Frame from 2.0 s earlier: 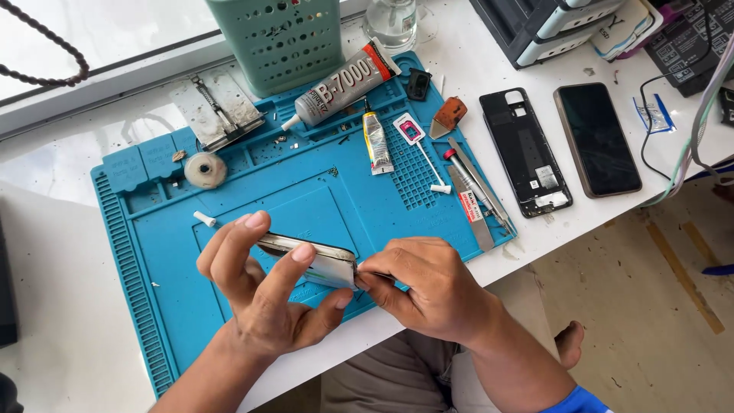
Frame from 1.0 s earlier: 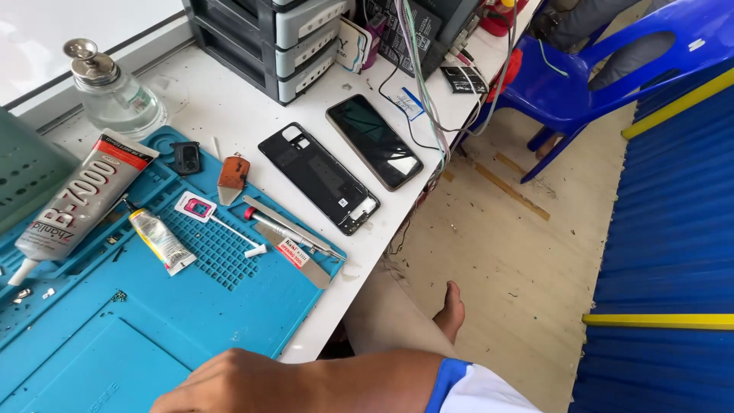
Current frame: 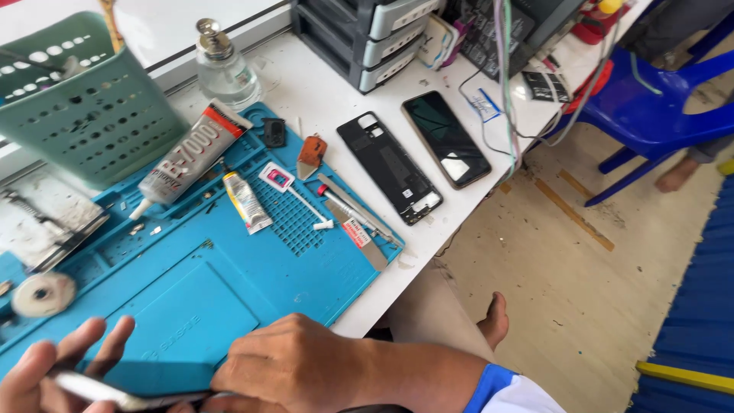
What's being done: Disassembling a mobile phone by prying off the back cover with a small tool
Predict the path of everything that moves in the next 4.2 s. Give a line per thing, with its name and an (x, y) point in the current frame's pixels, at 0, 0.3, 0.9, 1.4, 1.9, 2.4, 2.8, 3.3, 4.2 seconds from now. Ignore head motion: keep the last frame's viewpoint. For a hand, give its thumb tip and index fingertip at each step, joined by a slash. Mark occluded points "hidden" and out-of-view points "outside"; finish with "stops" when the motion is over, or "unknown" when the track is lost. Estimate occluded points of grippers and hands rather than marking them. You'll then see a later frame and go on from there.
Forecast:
white phone body: hidden (143, 386) (158, 372) (187, 351) (149, 354) (132, 348) (141, 320) (65, 363) (20, 377)
white Oppo back cover: hidden hidden (175, 382) (186, 372) (152, 378) (138, 374) (143, 356) (76, 397) (59, 412)
small thin pry tool: hidden hidden hidden (249, 354) (239, 355) (231, 351) (226, 348) (219, 344) (203, 353)
right hand: (213, 401)/(218, 387) (215, 398)/(222, 382) (234, 365)/(243, 355) (250, 359)/(260, 352) (243, 356)/(251, 354) (229, 343)/(239, 338) (228, 331)/(230, 327) (223, 349)/(230, 344) (206, 359)/(210, 357)

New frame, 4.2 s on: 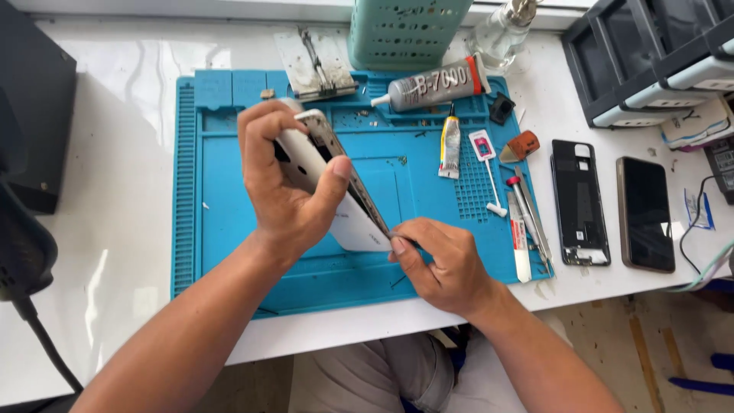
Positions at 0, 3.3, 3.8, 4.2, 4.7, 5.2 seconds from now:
white phone body: (335, 158) (340, 193) (405, 208) (424, 227) (436, 236) (434, 238)
white Oppo back cover: (335, 201) (340, 210) (402, 227) (419, 244) (437, 252) (437, 260)
small thin pry tool: (392, 236) hidden (494, 249) (496, 256) (499, 263) (470, 256)
left hand: (341, 156)/(300, 135) (294, 150)/(268, 134) (390, 220)/(346, 198) (406, 245)/(361, 220) (433, 257)/(399, 237) (433, 260)/(392, 242)
right hand: (396, 243)/(391, 244) (425, 257)/(423, 255) (471, 244)/(465, 252) (474, 251)/(469, 258) (490, 260)/(462, 270) (483, 260)/(477, 263)

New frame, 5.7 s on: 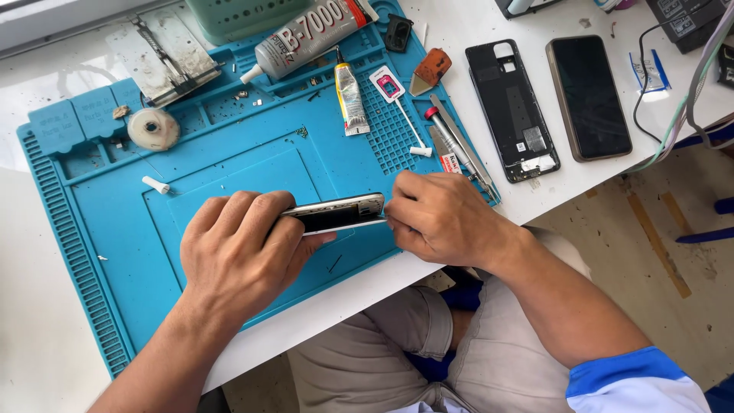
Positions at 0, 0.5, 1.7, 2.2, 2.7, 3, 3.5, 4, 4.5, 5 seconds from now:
white phone body: (335, 213) (316, 209) (306, 207) (309, 209) (310, 211) (306, 208) (297, 202) (299, 204) (294, 205) (290, 211)
white Oppo back cover: (342, 227) (310, 231) (305, 239) (309, 243) (309, 245) (307, 241) (298, 239) (297, 245) (292, 251) (287, 256)
small thin pry tool: (384, 215) (392, 211) (370, 208) hidden hidden hidden hidden hidden hidden hidden
left hand: (335, 228)/(286, 234) (302, 235)/(276, 230) (312, 244)/(326, 226) (312, 247)/(329, 230) (313, 254)/(327, 231) (311, 254)/(326, 228) (316, 251)/(322, 225) (312, 246)/(325, 230) (308, 246)/(319, 236) (301, 245)/(316, 245)
right hand: (391, 210)/(401, 217) (404, 220)/(392, 216) (380, 211)/(372, 221) (381, 216)/(369, 223) (373, 226)/(383, 226) (368, 227)/(387, 232) (355, 226)/(377, 232) (357, 230)/(375, 236) (356, 236)/(368, 239) (354, 241)/(362, 244)

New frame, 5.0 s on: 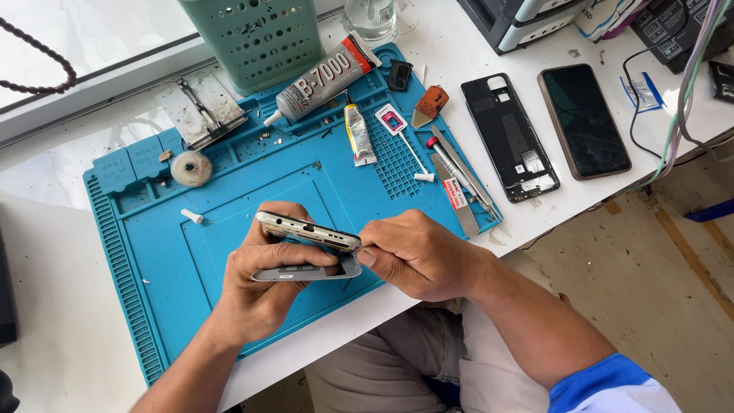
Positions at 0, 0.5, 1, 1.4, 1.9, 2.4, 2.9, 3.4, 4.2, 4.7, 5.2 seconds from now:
white phone body: (307, 233) (306, 234) (304, 232) (303, 230) (304, 226) (306, 226) (306, 233) (303, 231) (308, 216) (305, 215) (303, 219)
white Oppo back cover: (305, 273) (303, 273) (300, 268) (298, 265) (299, 260) (302, 262) (302, 267) (300, 266) (306, 254) (302, 251) (298, 253)
left hand: (317, 263)/(330, 262) (317, 264)/(327, 262) (318, 265)/(325, 257) (321, 265)/(326, 254) (320, 264)/(326, 249) (332, 268)/(331, 248) (327, 262)/(329, 259) (328, 260)/(328, 257) (330, 254)/(328, 241) (323, 249)/(327, 239) (323, 251)/(325, 244)
right hand: (363, 258)/(371, 262) (363, 256)/(368, 269) (366, 256)/(362, 258) (356, 255)/(360, 254) (355, 253)/(363, 253) (359, 249)/(363, 260) (359, 255)/(369, 266) (359, 254)/(369, 265) (357, 240)/(364, 250) (360, 238)/(359, 245) (354, 243)/(359, 253)

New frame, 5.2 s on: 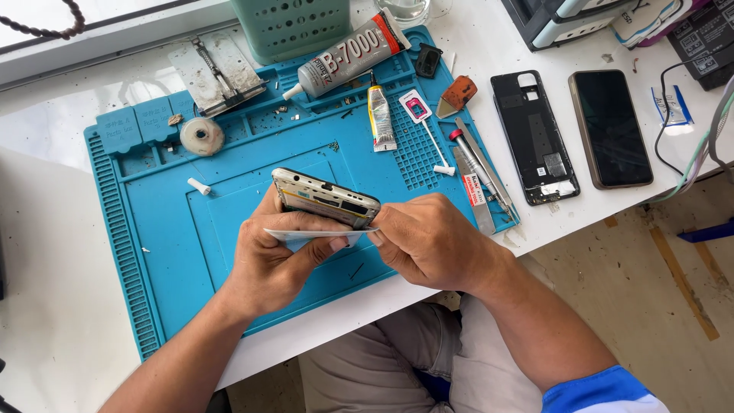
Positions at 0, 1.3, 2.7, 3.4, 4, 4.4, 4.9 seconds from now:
white phone body: (326, 200) (304, 206) (310, 159) (311, 164) (311, 161) (317, 166) (322, 165)
white Oppo back cover: (318, 235) (291, 244) (314, 204) (316, 208) (303, 209) stops
small thin pry tool: hidden (353, 246) (378, 214) (361, 210) (360, 216) (359, 220) (358, 225)
left hand: (344, 235)/(348, 228) (332, 253)/(333, 243) (339, 228)/(341, 208) (342, 226)/(342, 211) (334, 222)/(336, 215) stops
right hand: (376, 230)/(379, 240) (358, 243)/(376, 252) (372, 214)/(365, 216) (369, 213)/(358, 217) (364, 225)/(366, 237) stops

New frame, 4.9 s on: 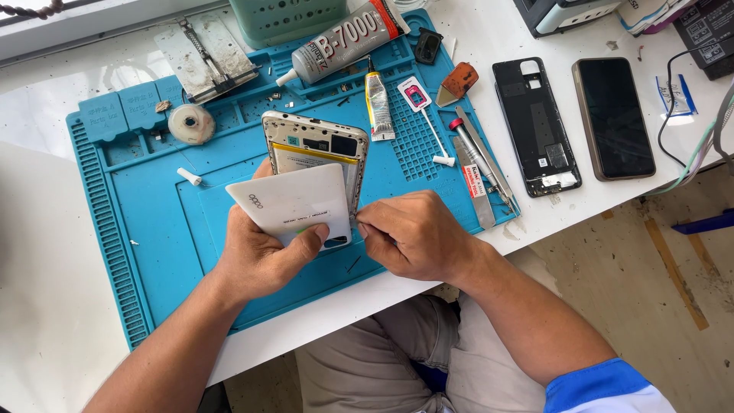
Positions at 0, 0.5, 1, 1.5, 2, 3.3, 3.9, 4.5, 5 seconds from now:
white phone body: (318, 155) (318, 157) (321, 159) (322, 156) (322, 149) (349, 164) (330, 165) (299, 140) (257, 146)
white Oppo back cover: (295, 205) (295, 207) (293, 211) (291, 212) (285, 203) (340, 211) (370, 184) (334, 187) (329, 191)
small thin pry tool: (356, 218) (354, 221) (353, 224) (353, 227) hidden hidden hidden hidden (392, 128)
left hand: (329, 221)/(334, 207) (326, 223)/(333, 205) (326, 226)/(331, 199) (318, 231)/(324, 205) (316, 220)/(324, 209) (345, 244)/(329, 209) (332, 211)/(334, 196) (261, 186)/(288, 163) (291, 259)/(318, 179)
right hand: (363, 220)/(363, 233) (363, 227)/(373, 241) (362, 229)/(369, 241) (354, 232)/(376, 248) (382, 195)/(373, 200) (374, 216)/(382, 193) (399, 184)/(453, 118) (382, 190)/(398, 126) (372, 200)/(386, 147)

